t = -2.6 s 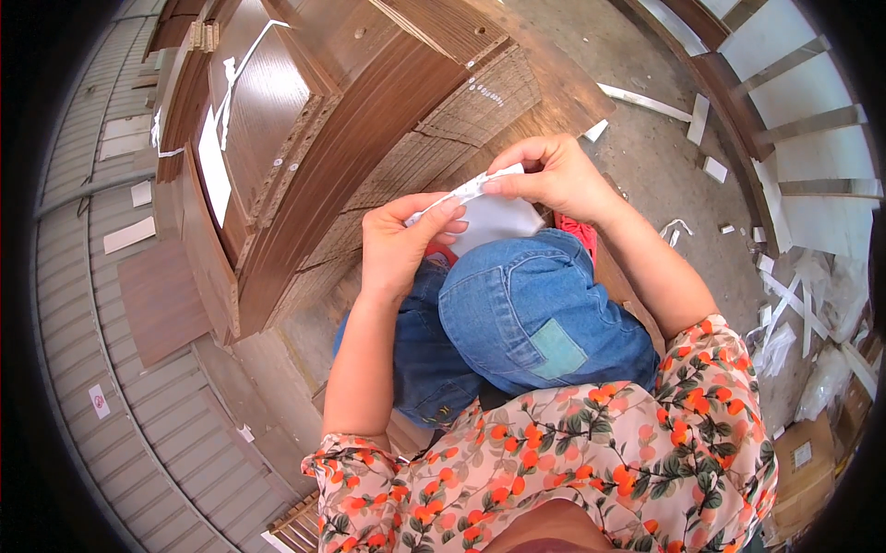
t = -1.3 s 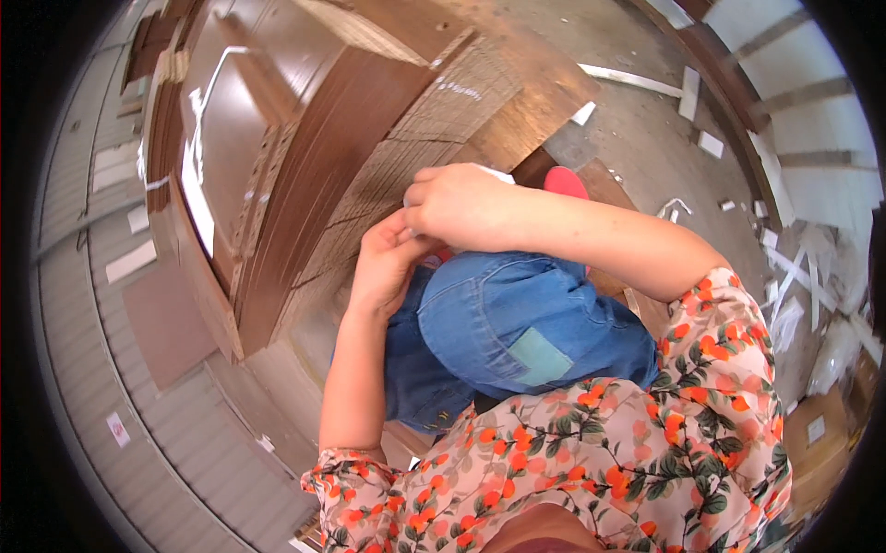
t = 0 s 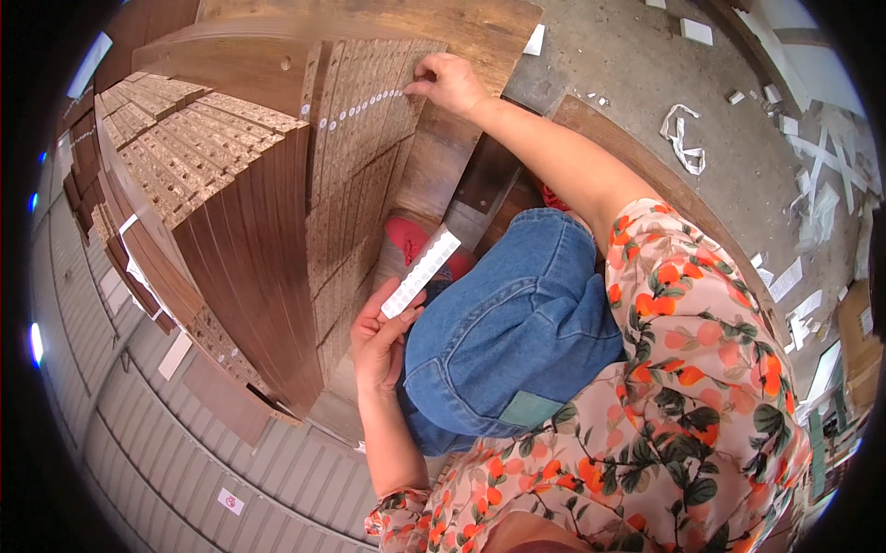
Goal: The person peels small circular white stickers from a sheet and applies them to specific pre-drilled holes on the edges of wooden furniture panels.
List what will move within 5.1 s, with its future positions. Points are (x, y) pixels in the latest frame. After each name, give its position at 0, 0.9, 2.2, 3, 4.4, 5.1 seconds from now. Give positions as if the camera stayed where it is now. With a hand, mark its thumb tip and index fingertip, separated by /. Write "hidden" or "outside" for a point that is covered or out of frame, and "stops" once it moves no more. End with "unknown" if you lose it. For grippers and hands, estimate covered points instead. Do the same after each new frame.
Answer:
white sticker sheet: (422, 271) hidden (386, 278) (392, 274) (404, 282) (407, 285)
right hand: (414, 82)/(416, 74) (415, 95)/(413, 85) (400, 254)/(387, 250) (388, 254)/(383, 252) (415, 94)/(416, 84) (417, 92)/(420, 80)

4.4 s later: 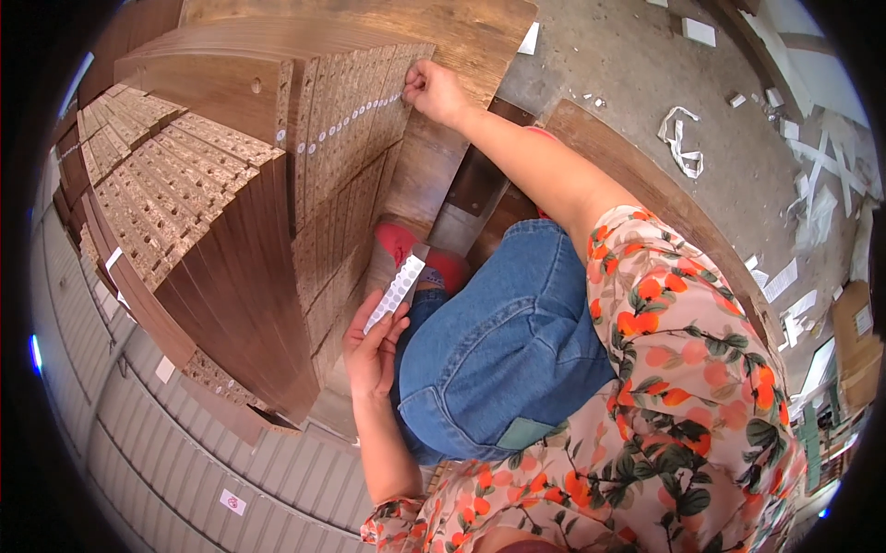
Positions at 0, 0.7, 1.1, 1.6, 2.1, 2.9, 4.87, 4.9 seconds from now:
white sticker sheet: (399, 288) (401, 291) (398, 290) (376, 256) (367, 290) (357, 307) (389, 301) (389, 301)
left hand: (387, 318)/(381, 294) (388, 319)/(384, 295) (386, 316)/(381, 294) (383, 291)/(378, 269) (362, 286)/(399, 268) (355, 288)/(398, 278) (365, 310)/(399, 305) (365, 310)/(399, 305)
right hand: (408, 94)/(410, 84) (411, 92)/(413, 79) (417, 93)/(421, 84) (408, 175)/(397, 207) (373, 228)/(380, 259) (395, 288)/(380, 285) (419, 90)/(422, 80) (419, 91)/(422, 80)

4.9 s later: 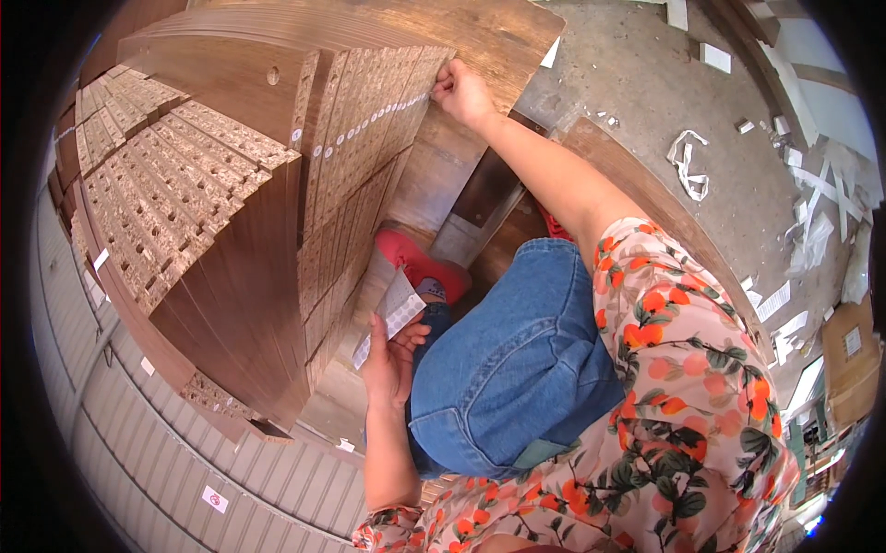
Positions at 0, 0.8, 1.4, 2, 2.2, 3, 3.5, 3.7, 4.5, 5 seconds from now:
white sticker sheet: (396, 310) (397, 316) (399, 311) (377, 325) (376, 333) (378, 325) (361, 360) (366, 364) (368, 322) (365, 338)
left hand: (372, 318)/(406, 314) (376, 325)/(409, 321) (380, 325)/(412, 321) (359, 326)/(391, 309) (360, 334)/(386, 314) (369, 323)/(393, 302) (348, 359)/(363, 335) (354, 362)/(373, 340) (383, 335)/(379, 315) (376, 351)/(358, 336)
right hand: (437, 92)/(441, 82) (437, 89)/(441, 78) (442, 101)/(441, 95) (440, 144)/(450, 143) (383, 213)/(391, 212) (398, 302)/(390, 304) (358, 146)/(360, 145) (354, 146)/(355, 147) (372, 301)/(357, 292) (377, 331)/(354, 316)

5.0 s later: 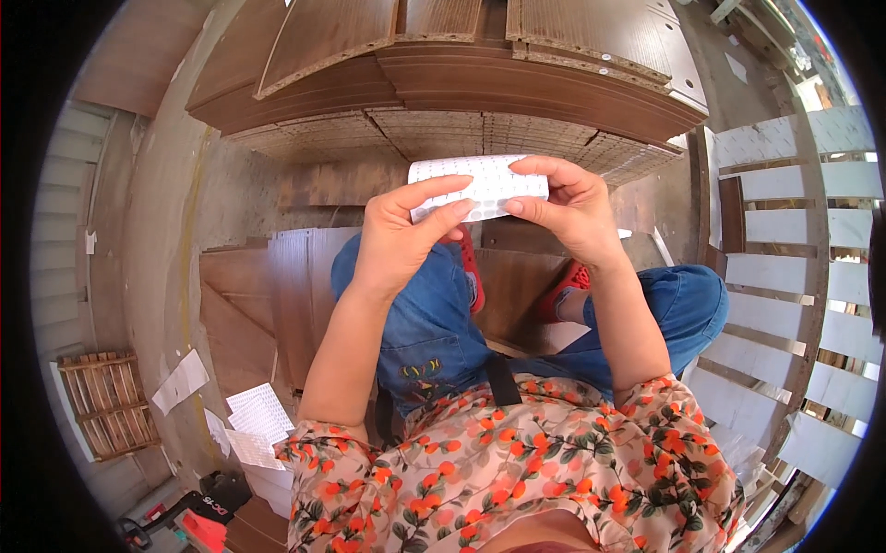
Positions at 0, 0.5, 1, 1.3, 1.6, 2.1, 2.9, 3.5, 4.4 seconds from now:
white sticker sheet: (478, 187) (486, 201) (502, 208) (503, 205) (471, 212) (469, 218) (477, 213) (480, 215) (481, 204)
left hand: (465, 207)/(467, 177) (471, 218)/(472, 193) (464, 205)/(473, 194) (467, 205)/(475, 192) (479, 214)/(488, 194) (478, 231)/(490, 205) (454, 212)/(463, 193) (457, 213)/(467, 192) (469, 200)/(476, 174)
right hand: (515, 201)/(512, 168) (516, 208)/(513, 193) (557, 190)/(548, 193) (558, 190)/(557, 182) (494, 211)/(480, 193) (492, 229)/(488, 217) (552, 128)/(553, 127) (555, 130)/(563, 130) (555, 133)/(569, 136)

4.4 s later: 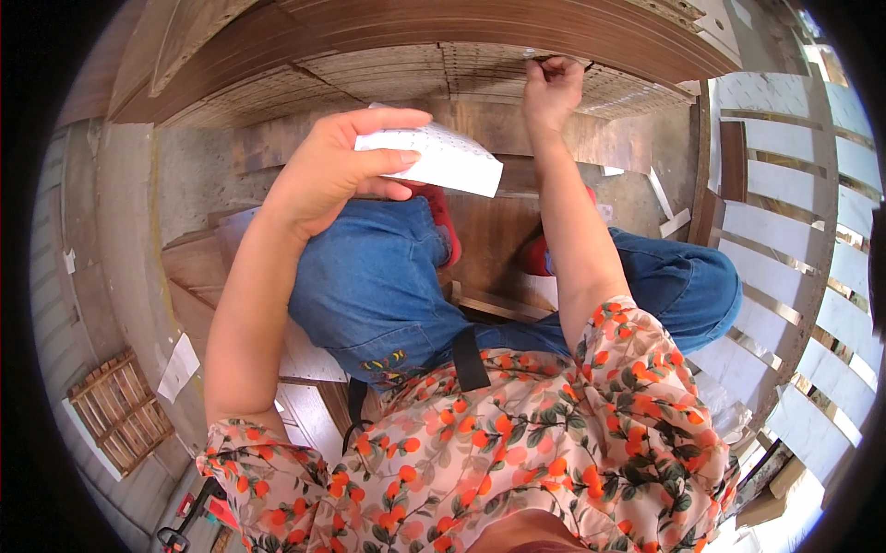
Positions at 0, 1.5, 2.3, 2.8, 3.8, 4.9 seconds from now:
white sticker sheet: (432, 158) (416, 143) (421, 152) (418, 155) (414, 140) (399, 137)
left hand: (415, 156)/(426, 120) (400, 155)/(407, 123) (403, 162)/(411, 130) (402, 164)/(410, 132) (399, 143)/(405, 117) (390, 141)/(395, 116)
right hand: (530, 62)/(546, 65) (529, 78)/(528, 75) (524, 71)/(529, 71) (536, 82)/(551, 88) (520, 88)/(526, 89) (438, 133)/(429, 121)

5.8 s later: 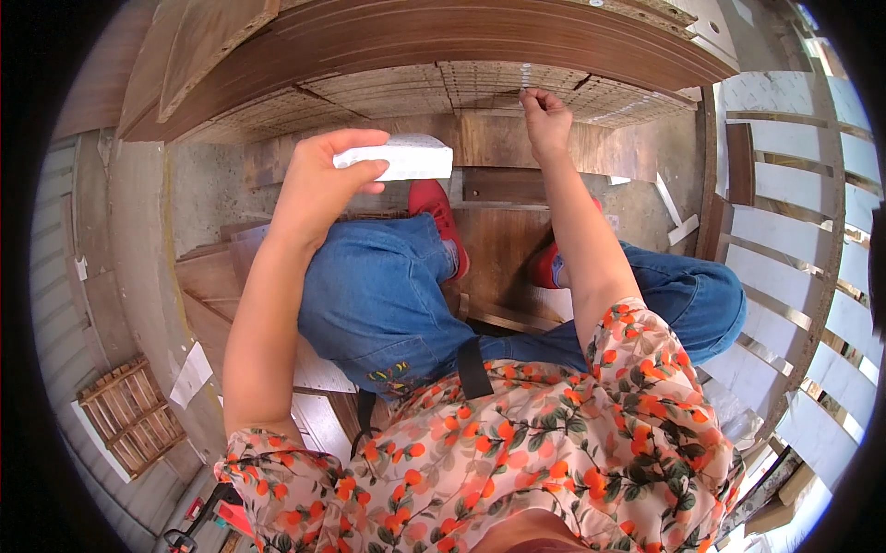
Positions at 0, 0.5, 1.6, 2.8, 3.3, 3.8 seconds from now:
right hand: (522, 94)/(521, 94) (533, 99)/(538, 104) (523, 97)/(539, 99) (458, 150)/(455, 138) (481, 130)/(475, 129) (517, 104)/(518, 104)

